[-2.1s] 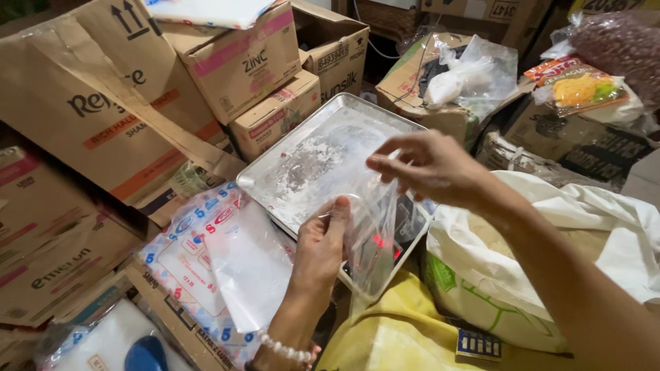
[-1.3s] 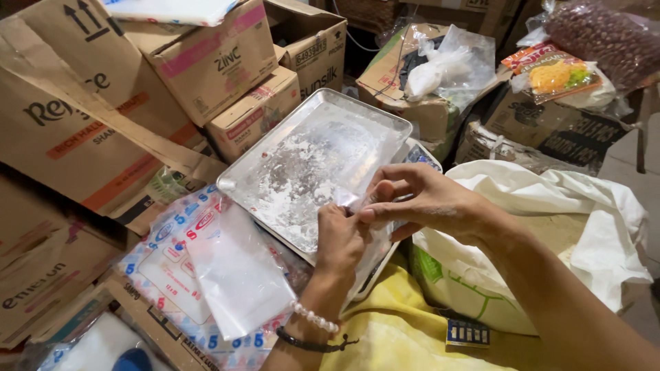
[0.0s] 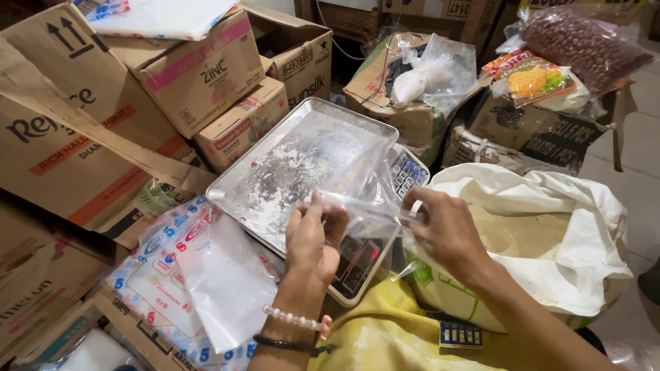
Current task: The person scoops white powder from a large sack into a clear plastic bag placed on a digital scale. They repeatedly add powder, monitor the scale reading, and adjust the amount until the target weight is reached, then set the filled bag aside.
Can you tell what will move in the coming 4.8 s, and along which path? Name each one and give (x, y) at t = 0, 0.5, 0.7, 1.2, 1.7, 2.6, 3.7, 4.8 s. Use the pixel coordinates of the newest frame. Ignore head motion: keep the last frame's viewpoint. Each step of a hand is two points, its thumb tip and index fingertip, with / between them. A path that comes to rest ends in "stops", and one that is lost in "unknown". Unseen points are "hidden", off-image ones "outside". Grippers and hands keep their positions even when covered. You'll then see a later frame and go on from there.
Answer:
clear plastic bag: (371, 211) (390, 217) (389, 228) (394, 233) (398, 222) (419, 213) (434, 232) (441, 224)
left hand: (316, 196)/(318, 209) (353, 207)/(341, 234) (317, 210)/(342, 212) (335, 199)/(372, 183) (353, 191)/(388, 169) (401, 240)/(413, 225) (409, 221)/(422, 213) (415, 216)/(424, 192)
right hand: (407, 220)/(405, 213) (430, 185)/(432, 192) (427, 202)/(444, 217) (461, 183)/(425, 207) (460, 169)/(442, 167) (431, 232)/(443, 181) (436, 245)/(430, 189) (472, 237)/(482, 226)

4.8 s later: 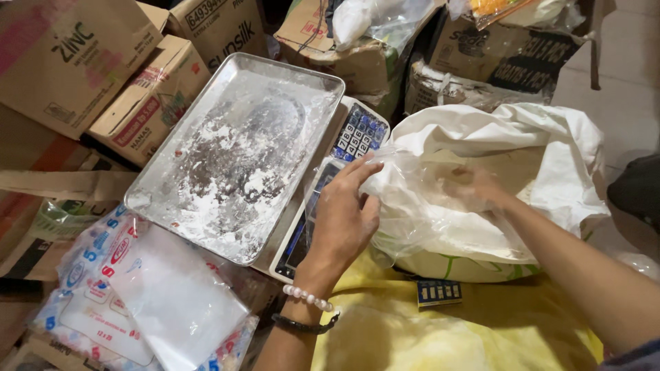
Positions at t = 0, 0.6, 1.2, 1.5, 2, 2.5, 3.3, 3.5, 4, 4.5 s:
clear plastic bag: (402, 206) (404, 207) (416, 205) (416, 201) (416, 196) (418, 194) (417, 191) (416, 193) (414, 207) (411, 208)
translucent plastic scoop: (454, 185) (461, 191) (505, 158) (483, 175) (466, 192) (463, 196) (482, 175) (492, 165) (483, 150) (458, 155)
left hand: (370, 201)/(378, 168) (376, 199)/(387, 165) (386, 197)/(397, 162) (387, 196)/(397, 160) (387, 189)/(396, 156) (387, 186)/(398, 148) (383, 167)/(389, 138) (386, 163)/(392, 137) (401, 158)/(415, 146) (414, 160)/(422, 156)
right hand: (447, 190)/(458, 174) (475, 174)/(474, 185) (471, 180)/(498, 134) (469, 191)/(489, 162) (456, 192)/(485, 187) (465, 185)/(478, 194) (517, 147)/(508, 151) (539, 143)/(539, 155) (523, 108)/(514, 123) (430, 157)/(452, 106)

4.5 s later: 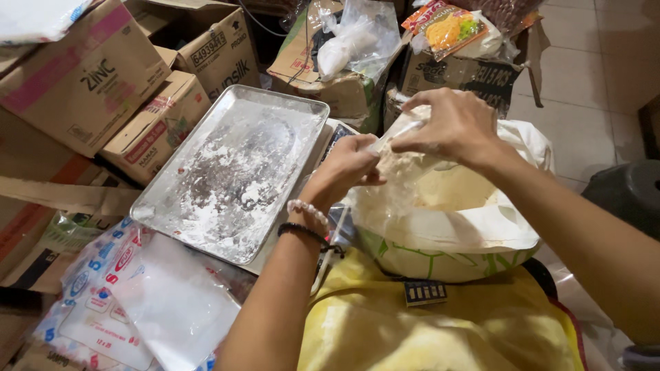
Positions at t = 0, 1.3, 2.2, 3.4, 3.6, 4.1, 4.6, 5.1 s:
clear plastic bag: (384, 196) (342, 216) (344, 217) (351, 226) (352, 225) (348, 216) (347, 207) (351, 204)
translucent plastic scoop: (418, 149) (380, 144) hidden hidden hidden (426, 187) (432, 192) (449, 178)
left hand: (382, 154)/(390, 153) (319, 190)/(313, 153) (319, 195)/(312, 154) (314, 208)/(315, 162) (314, 209)/(315, 160) (314, 206)/(317, 158) (316, 200)/(318, 156) (323, 193)/(321, 154)
right hand: (395, 150)/(409, 111) (367, 167)/(386, 102) (393, 162)/(407, 155) (382, 170)/(385, 184) (429, 156)/(442, 155) (427, 208)/(427, 173) (429, 202)/(439, 183) (427, 175)/(469, 158)

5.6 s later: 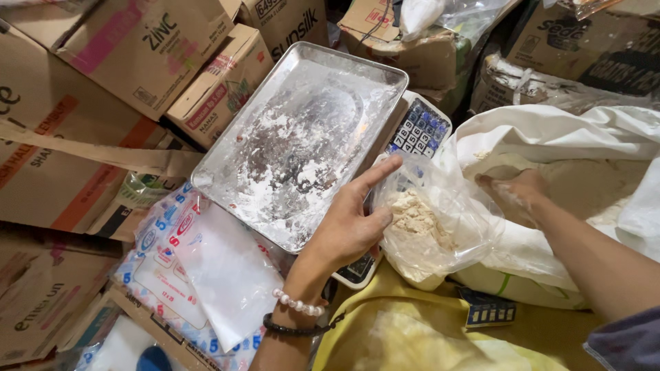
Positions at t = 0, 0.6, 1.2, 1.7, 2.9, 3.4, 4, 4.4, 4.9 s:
clear plastic bag: (428, 227) (427, 236) (432, 256) (431, 261) (424, 264) (420, 273) (423, 262) (426, 256) (417, 245)
translucent plastic scoop: (507, 191) (499, 187) (543, 185) (533, 148) (442, 185) (421, 194) (530, 148) (568, 171) (551, 184)
left hand: (393, 211)/(402, 155) (390, 219)/(398, 160) (398, 233)/(404, 163) (405, 233)/(407, 165) (401, 230)/(403, 165) (393, 240)/(414, 187) (392, 236)/(393, 170) (393, 237)/(392, 170) (382, 236)/(385, 169)
right hand: (481, 186)/(501, 188) (524, 172)/(522, 190) (597, 164)/(582, 171) (619, 112)/(591, 127) (420, 215)/(481, 159) (421, 221)/(448, 152) (563, 134)/(627, 132) (556, 165)/outside (510, 208)/(568, 150)

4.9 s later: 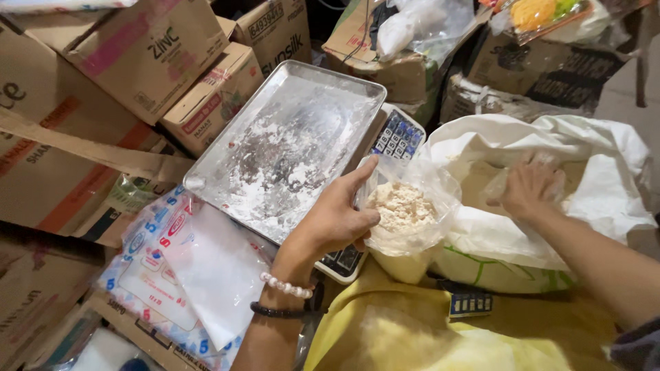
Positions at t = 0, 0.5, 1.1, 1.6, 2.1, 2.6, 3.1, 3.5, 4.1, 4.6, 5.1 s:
clear plastic bag: (406, 225) (410, 215) (411, 211) (413, 217) (414, 227) (416, 233) (416, 235) (415, 241) (414, 244) (412, 244) (413, 239)
translucent plastic scoop: (521, 180) (505, 197) (492, 203) (487, 188) (508, 182) (507, 158) (495, 143) (453, 165) (429, 173) (427, 172) (440, 151)
left hand: (375, 217)/(376, 158) (378, 214)/(377, 155) (379, 214)/(377, 155) (381, 218)/(379, 158) (381, 222)/(379, 161) (385, 223)/(383, 163) (387, 224)/(383, 162) (388, 223)/(386, 165) (386, 223)/(382, 164) (384, 225)/(385, 164) (384, 225)/(397, 180)
right hand: (486, 204)/(533, 150) (480, 213)/(510, 181) (480, 199)/(504, 199) (502, 163)/(504, 192) (541, 153)/(531, 165) (555, 126)/(539, 141) (536, 107)/(527, 118) (470, 136)/(498, 102) (418, 186)/(471, 113) (415, 195)/(445, 96) (441, 176)/(466, 85)

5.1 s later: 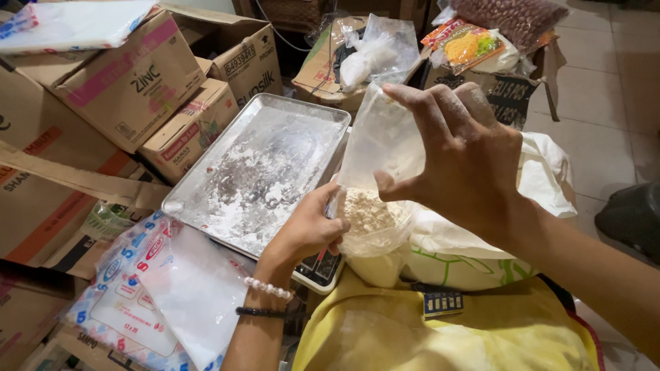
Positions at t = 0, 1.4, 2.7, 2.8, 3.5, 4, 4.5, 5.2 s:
clear plastic bag: (375, 233) (375, 231) (374, 226) (372, 225) (356, 194) (328, 159) (262, 135) (209, 128)
left hand: (349, 223)/(357, 184) (347, 226)/(342, 175) (326, 195)/(331, 204) (327, 189)/(328, 197) (300, 153)/(300, 161) (253, 101)/(251, 107) (175, 67)/(174, 76) (132, 68)/(137, 75)
right hand: (387, 165)/(391, 90) (405, 188)/(407, 215) (409, 173)/(415, 180) (408, 171)/(415, 175) (396, 121)/(405, 124) (365, 56)/(374, 65) (281, 29)/(293, 33) (211, 33)/(217, 44)

